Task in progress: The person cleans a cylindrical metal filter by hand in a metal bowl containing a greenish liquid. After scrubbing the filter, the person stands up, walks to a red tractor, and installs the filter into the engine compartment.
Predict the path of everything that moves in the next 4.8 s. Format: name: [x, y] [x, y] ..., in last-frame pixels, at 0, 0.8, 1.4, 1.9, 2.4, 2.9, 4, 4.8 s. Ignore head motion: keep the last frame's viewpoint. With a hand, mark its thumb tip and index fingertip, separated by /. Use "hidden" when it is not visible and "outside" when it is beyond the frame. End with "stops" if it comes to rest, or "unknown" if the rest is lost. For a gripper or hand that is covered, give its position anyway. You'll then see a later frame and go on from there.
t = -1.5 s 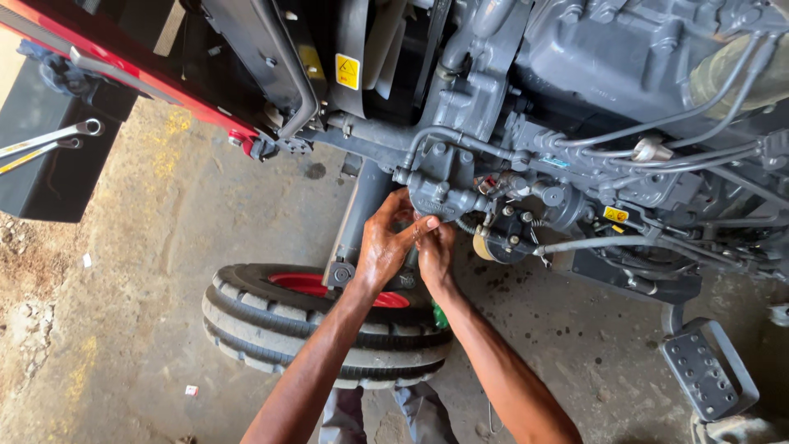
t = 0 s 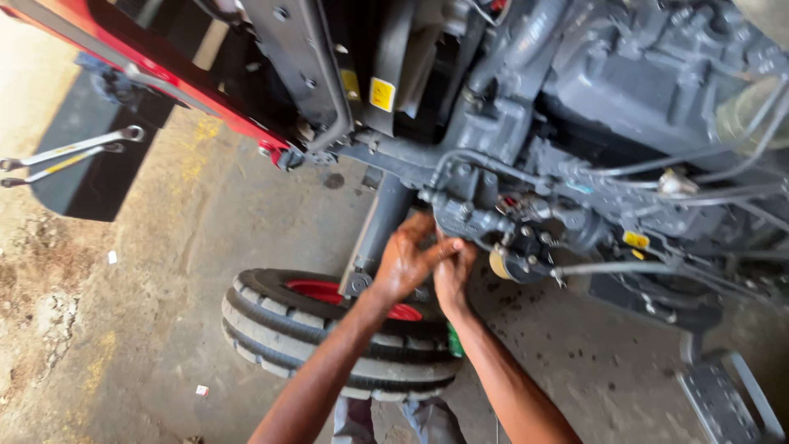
green-handled long screwdriver: [452, 302] [458, 299] [474, 292] [487, 286] [495, 294] [440, 303] [443, 318] [444, 301]
left hand: [460, 245]/[444, 229] [441, 247]/[443, 239] [451, 240]/[451, 231] [460, 234]/[458, 223] [475, 245]/[461, 226] [481, 248]/[462, 215] [455, 260]/[439, 249] [449, 241]/[434, 230]
right hand: [442, 234]/[436, 225] [447, 246]/[440, 247] [459, 237]/[446, 231] [467, 229]/[455, 226] [470, 232]/[459, 237] [445, 227]/[441, 216] [437, 257]/[433, 250] [434, 237]/[433, 248]

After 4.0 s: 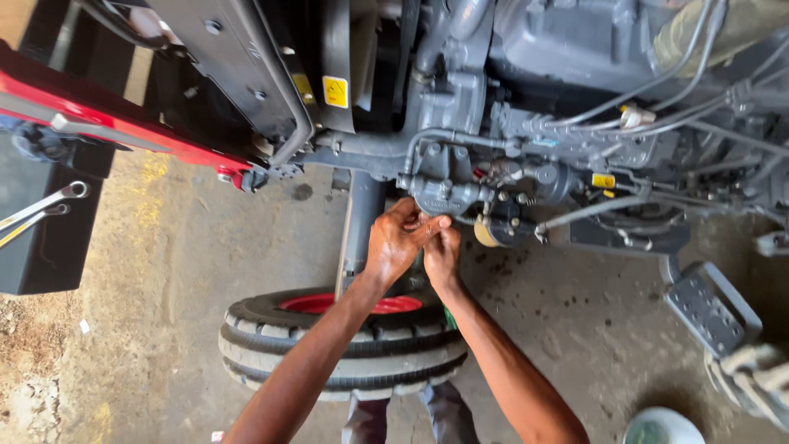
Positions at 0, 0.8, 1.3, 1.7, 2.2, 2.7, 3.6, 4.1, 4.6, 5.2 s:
green-handled long screwdriver: [444, 284] [442, 264] [431, 280] [421, 287] [419, 284] [456, 320] [564, 389] outside outside outside
black rubber O-ring: hidden hidden hidden hidden hidden hidden [558, 383] outside hidden hidden
left hand: [445, 221]/[427, 215] [435, 205]/[418, 199] [437, 213]/[423, 196] [426, 202]/[426, 191] [409, 188]/[414, 173] [421, 201]/[422, 198] [504, 357]/[507, 366] outside [737, 412]/[719, 427] outside
right hand: [425, 227]/[420, 222] [418, 209]/[418, 220] [423, 203]/[413, 215] [426, 196]/[413, 206] [420, 182]/[413, 202] [448, 223]/[433, 239] [609, 371]/[592, 346] outside outside outside

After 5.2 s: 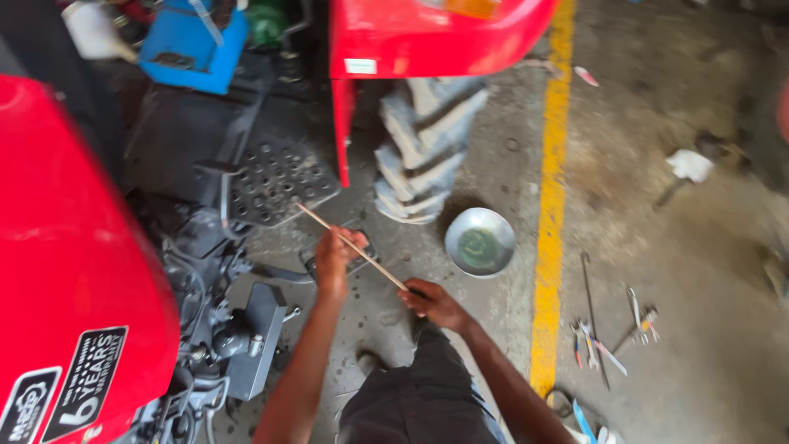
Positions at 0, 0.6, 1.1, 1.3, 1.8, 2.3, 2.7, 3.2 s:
green-handled long screwdriver: [365, 255] [361, 201] [328, 182] [326, 194] [326, 194] hidden hidden hidden
left hand: [333, 231]/[345, 236] [280, 289]/[296, 286] [321, 389]/[323, 382] [331, 417]/[344, 407] outside outside outside outside
right hand: [403, 297]/[402, 301] [348, 199]/[360, 198] [311, 177]/[320, 163] [338, 225]/[337, 223] outside outside outside outside

